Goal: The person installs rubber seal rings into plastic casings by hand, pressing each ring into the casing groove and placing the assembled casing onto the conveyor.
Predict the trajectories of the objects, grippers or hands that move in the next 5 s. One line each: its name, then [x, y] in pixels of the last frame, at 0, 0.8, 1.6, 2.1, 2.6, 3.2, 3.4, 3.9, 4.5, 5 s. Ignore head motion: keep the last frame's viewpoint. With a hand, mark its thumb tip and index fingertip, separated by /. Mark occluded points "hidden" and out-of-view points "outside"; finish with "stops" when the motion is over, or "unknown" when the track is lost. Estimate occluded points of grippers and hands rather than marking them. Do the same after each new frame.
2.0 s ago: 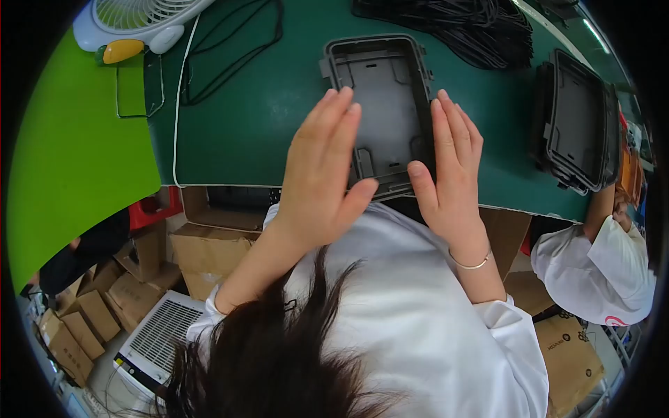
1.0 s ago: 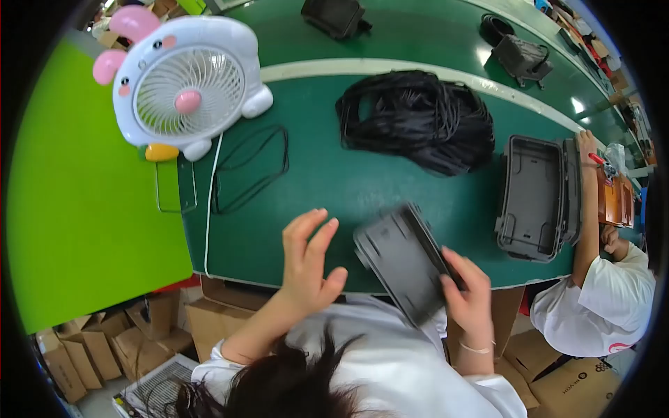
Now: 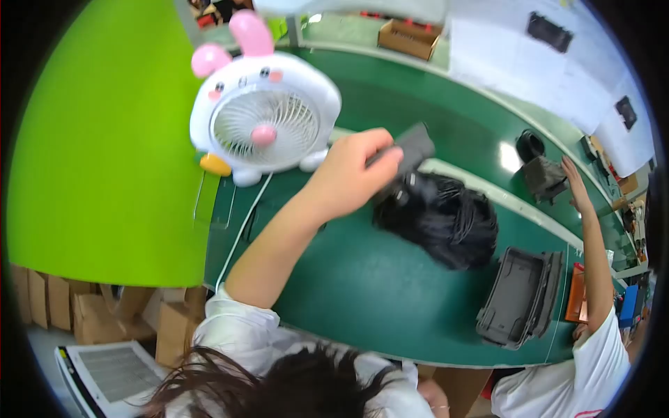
dark gray plastic casing: [402, 155] [314, 312] [348, 304] [348, 304] [348, 304] [346, 308] stops
black rubber seal ring: [288, 218] [288, 218] [289, 270] [346, 299] [350, 300] [347, 306] stops
left hand: [396, 154]/[385, 163] [332, 363]/[346, 321] [310, 271]/[282, 230] [287, 269]/[285, 266] [296, 291]/[290, 295] [295, 304]/[282, 313] [293, 310]/[286, 321] [296, 318]/[287, 325] [296, 313]/[291, 322] [293, 318]/[292, 323]
right hand: [410, 379]/[409, 381] [336, 207]/[344, 201] [308, 276]/[308, 267] [412, 318]/[412, 323] [403, 294]/[403, 295] [400, 295]/[391, 290] [399, 294]/[389, 289] [400, 295]/[391, 292] stops

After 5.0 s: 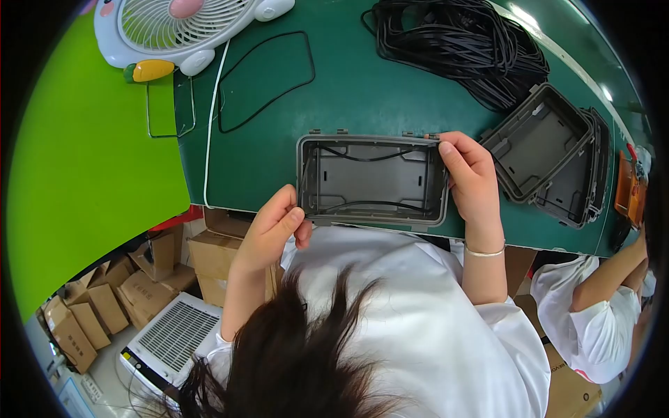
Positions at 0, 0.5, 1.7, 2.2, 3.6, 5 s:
dark gray plastic casing: [372, 179] [376, 177] [371, 204] [371, 208] [367, 200] [347, 210]
black rubber seal ring: [371, 180] [375, 177] [371, 203] [371, 207] [368, 199] [348, 208]
left hand: [297, 209]/[299, 215] [300, 204]/[294, 212] [294, 210]/[293, 184] [293, 207]/[288, 209] [292, 191]/[287, 208] [297, 159]/[279, 169]
right hand: [442, 142]/[430, 145] [444, 140]/[435, 146] [454, 194]/[452, 161] [450, 205]/[456, 210] [447, 205]/[446, 194] [422, 224]/[444, 231]

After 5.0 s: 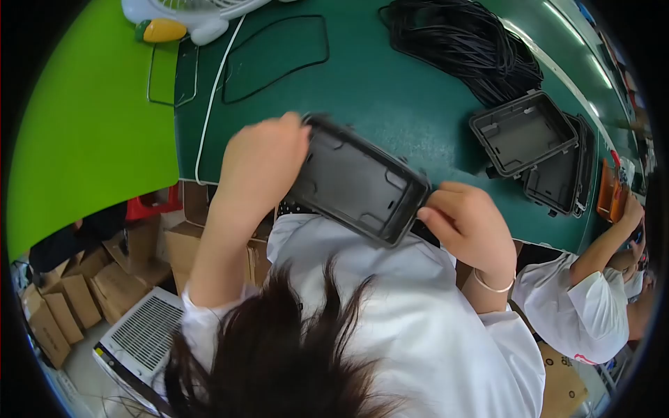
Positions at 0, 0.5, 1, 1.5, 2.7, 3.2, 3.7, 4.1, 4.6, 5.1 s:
dark gray plastic casing: [355, 181] [380, 176] [375, 173] [378, 174] [377, 176] [377, 177] [379, 179] [380, 175] [384, 161] [385, 143]
black rubber seal ring: [355, 181] [380, 176] [375, 173] [378, 174] [377, 176] [377, 177] [379, 179] [380, 175] [384, 161] [385, 143]
left hand: [306, 129]/[286, 138] [332, 112]/[323, 149] [336, 114]/[321, 144] [349, 102]/[323, 140] [350, 106]/[333, 117] [320, 112]/[322, 148] [341, 133]/[331, 163] [340, 132]/[330, 164] [346, 128]/[331, 157] [350, 122]/[327, 155]
right hand: [428, 200]/[447, 210] [420, 119]/[410, 112] [410, 104]/[404, 113] [409, 118]/[400, 111] [402, 110]/[395, 107] [420, 110]/[403, 111] [411, 127]/[402, 113] [418, 131]/[403, 116] [431, 122]/[409, 117] [428, 124]/[412, 109]

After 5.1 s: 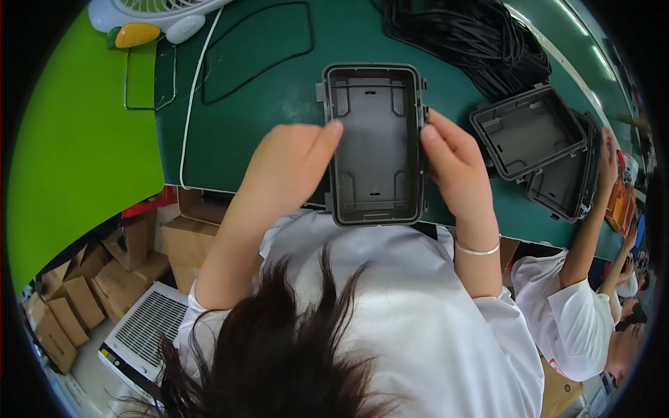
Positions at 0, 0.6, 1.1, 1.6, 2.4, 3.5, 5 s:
dark gray plastic casing: [374, 144] [374, 146] [375, 139] [373, 126] [364, 115] [357, 107] [567, 142]
black rubber seal ring: [374, 144] [372, 137] [373, 128] [366, 110] [365, 107] [365, 102] hidden
left hand: [335, 122]/[312, 157] [342, 156]/[317, 187] [340, 149]/[312, 179] [337, 129]/[311, 160] [337, 124]/[314, 158] [350, 103]/[327, 39] [469, 106]/[464, 105]
right hand: [423, 124]/[405, 104] [411, 150]/[401, 127] [422, 153]/[414, 124] [417, 140]/[409, 112] [417, 148]/[412, 122] [410, 119]/[423, 85] unknown

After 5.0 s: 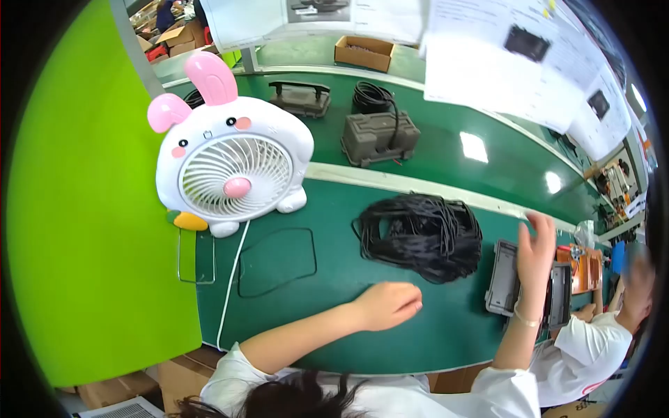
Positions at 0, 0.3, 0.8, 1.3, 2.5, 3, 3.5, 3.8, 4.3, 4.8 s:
dark gray plastic casing: [300, 99] [300, 99] [329, 101] [386, 330] [361, 333] stops
black rubber seal ring: [276, 260] [276, 260] [276, 260] [276, 260] [332, 298] [381, 366] [359, 325] stops
left hand: [418, 310]/[416, 308] [407, 298]/[408, 299] [407, 293]/[406, 292] [408, 395]/[414, 388] [376, 346]/[371, 342] [315, 360]/[323, 353] [311, 333]/[306, 336] [304, 347]/[306, 357] [312, 351]/[307, 366] [311, 352]/[311, 368]
right hand: [522, 225]/[528, 213] [353, 105]/[358, 88] [346, 78]/[356, 84] [419, 305]/[427, 319] [379, 280]/[375, 273] [461, 359]/[463, 356] [413, 312]/[415, 310] [410, 306]/[412, 305] stops

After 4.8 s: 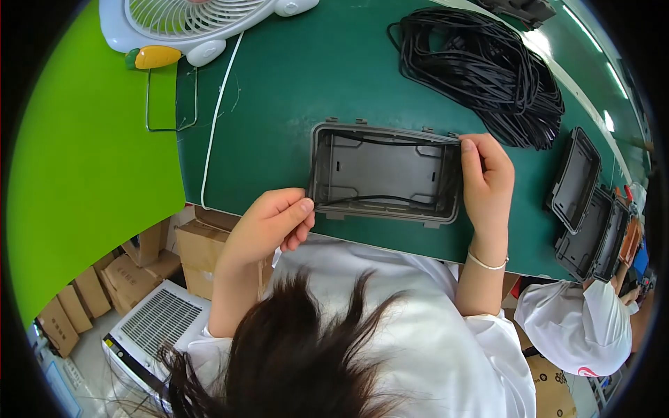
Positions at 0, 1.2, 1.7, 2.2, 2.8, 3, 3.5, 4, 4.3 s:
dark gray plastic casing: [385, 173] [388, 176] [392, 171] [394, 168] [417, 196] [419, 202] stops
black rubber seal ring: [385, 170] [386, 171] [389, 168] [392, 166] [414, 190] [414, 196] stops
left hand: [309, 199]/[306, 224] [310, 196]/[305, 216] [314, 196]/[304, 215] [322, 200]/[314, 217] [345, 191]/[355, 157] [340, 205]/[352, 170] [342, 197]/[325, 201] [345, 193]/[325, 204] [349, 191]/[336, 196]
right hand: [467, 141]/[462, 144] [463, 145]/[457, 150] [474, 147]/[467, 139] [464, 128]/[457, 127] [482, 185]/[477, 150] [480, 194]/[479, 160] [485, 208]/[489, 214] [482, 204]/[482, 198] [477, 172]/[475, 171]

